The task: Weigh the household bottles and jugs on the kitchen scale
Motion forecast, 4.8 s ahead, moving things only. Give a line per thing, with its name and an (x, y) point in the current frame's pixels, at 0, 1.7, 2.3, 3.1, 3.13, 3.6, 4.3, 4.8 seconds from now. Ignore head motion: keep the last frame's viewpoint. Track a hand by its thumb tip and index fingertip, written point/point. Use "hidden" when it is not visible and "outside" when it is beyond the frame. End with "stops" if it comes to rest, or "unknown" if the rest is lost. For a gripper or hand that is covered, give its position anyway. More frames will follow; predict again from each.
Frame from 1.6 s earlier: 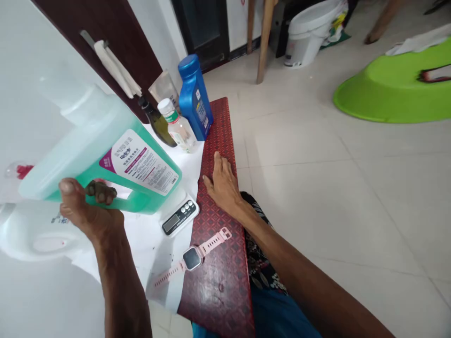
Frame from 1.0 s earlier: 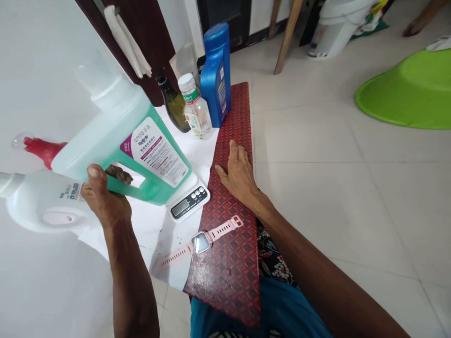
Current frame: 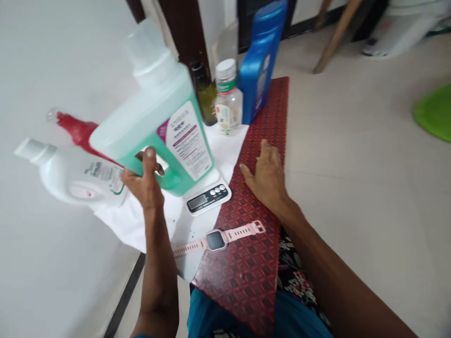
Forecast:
translucent jug of green detergent: (162, 131) (102, 162) stops
small clear bottle with white cap: (228, 100) (228, 100) (221, 95) (168, 150) (167, 152) (183, 155) (187, 157) (138, 124)
right hand: (242, 165)/(257, 139) (241, 164)/(254, 138) (243, 162)/(256, 136) (242, 165)/(254, 139) (242, 165)/(254, 139) (236, 162)/(255, 140) (162, 168)/(179, 156) (131, 140)/(135, 131)

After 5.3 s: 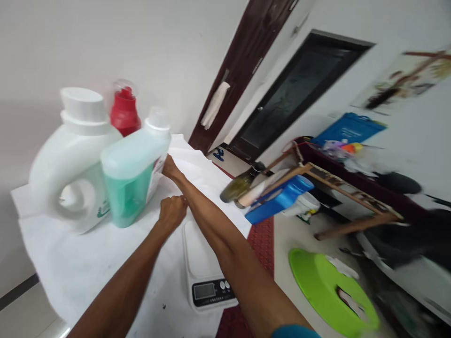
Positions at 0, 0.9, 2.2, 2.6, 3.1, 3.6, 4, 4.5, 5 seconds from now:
blue plastic bottle: (278, 200) (280, 200) (267, 216) (237, 231) (234, 234) (231, 231) (229, 225) (184, 156) (179, 153)
left hand: (182, 202)/(181, 207) (187, 201)/(179, 209) (184, 203)/(182, 211) (185, 204)/(182, 211) (185, 194)/(178, 181) (186, 203)/(181, 210) stops

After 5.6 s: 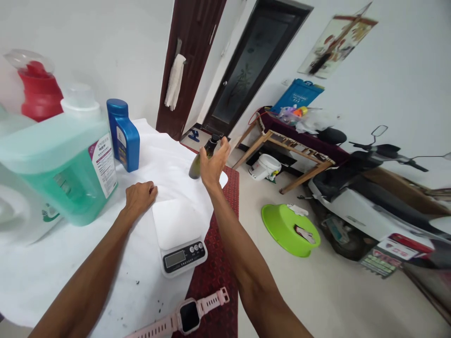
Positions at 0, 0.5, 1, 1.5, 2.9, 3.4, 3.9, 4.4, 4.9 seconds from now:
dark olive pump bottle: (199, 161) (196, 165) (196, 218) (194, 207) (147, 143) stops
beige squeeze tube: (211, 157) (211, 157) (211, 157) (211, 157) (211, 157) (211, 157) (207, 171) (203, 185) (197, 193)
right hand: (202, 149)/(220, 137) (205, 143)/(213, 140) (200, 183)/(210, 170) (198, 195)/(206, 172) (140, 155)/(148, 140) (178, 156)/(196, 137) unknown

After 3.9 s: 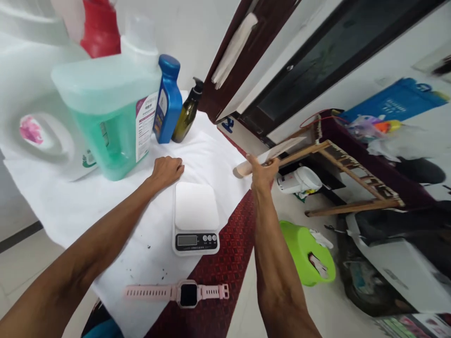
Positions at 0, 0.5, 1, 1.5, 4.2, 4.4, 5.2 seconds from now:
translucent jug of green detergent: (116, 108) (116, 108) (116, 108) (116, 108) (140, 117) (214, 115) (234, 180)
beige squeeze tube: (275, 163) (265, 177) (239, 184) (204, 123) stops

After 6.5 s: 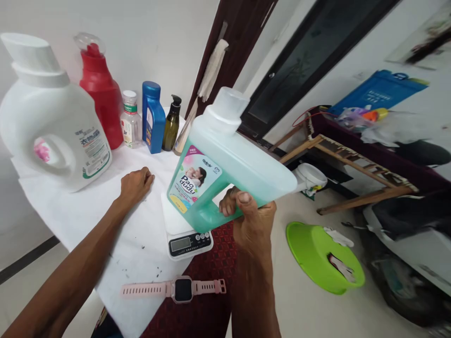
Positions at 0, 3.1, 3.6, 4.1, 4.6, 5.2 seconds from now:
translucent jug of green detergent: (215, 174) hidden (287, 157) stops
white detergent jug: (56, 127) (228, 162) (227, 184) (228, 183) (228, 183) (224, 178)
left hand: (151, 176)/(148, 179) (153, 179)/(152, 178) (140, 163)/(120, 141) (149, 177)/(148, 172) (149, 176)/(148, 171) (150, 173)/(147, 169)
right hand: (233, 190)/(232, 205) (234, 179)/(249, 208) (254, 205)/(249, 228) (306, 233)/(274, 218) (264, 239)/(255, 228) (244, 196)/(245, 217)

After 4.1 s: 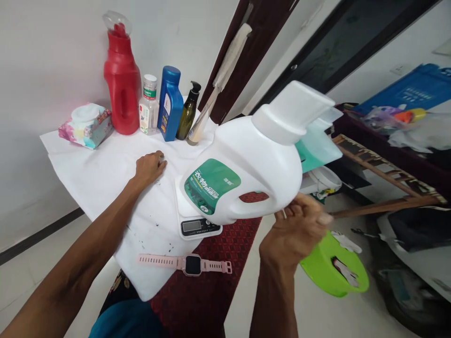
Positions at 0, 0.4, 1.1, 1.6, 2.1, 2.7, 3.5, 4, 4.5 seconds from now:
white detergent jug: (247, 167) (247, 167) (243, 163) (279, 131) (266, 133) (247, 135) (247, 135) hidden hidden
red detergent jug: (123, 83) (123, 83) (123, 83) (123, 83) (123, 83) (123, 83) (126, 112) (234, 103) (230, 164)
left hand: (163, 162)/(162, 158) (163, 161)/(162, 157) (164, 158)/(161, 155) (165, 159)/(162, 156) (165, 159)/(162, 156) (162, 164)/(163, 167) (162, 164)/(168, 165) (166, 162)/(167, 161) (166, 162)/(166, 159)
right hand: (327, 216)/(292, 204) (279, 223)/(269, 215) (266, 178)/(262, 201) (290, 129)/(277, 137) unknown

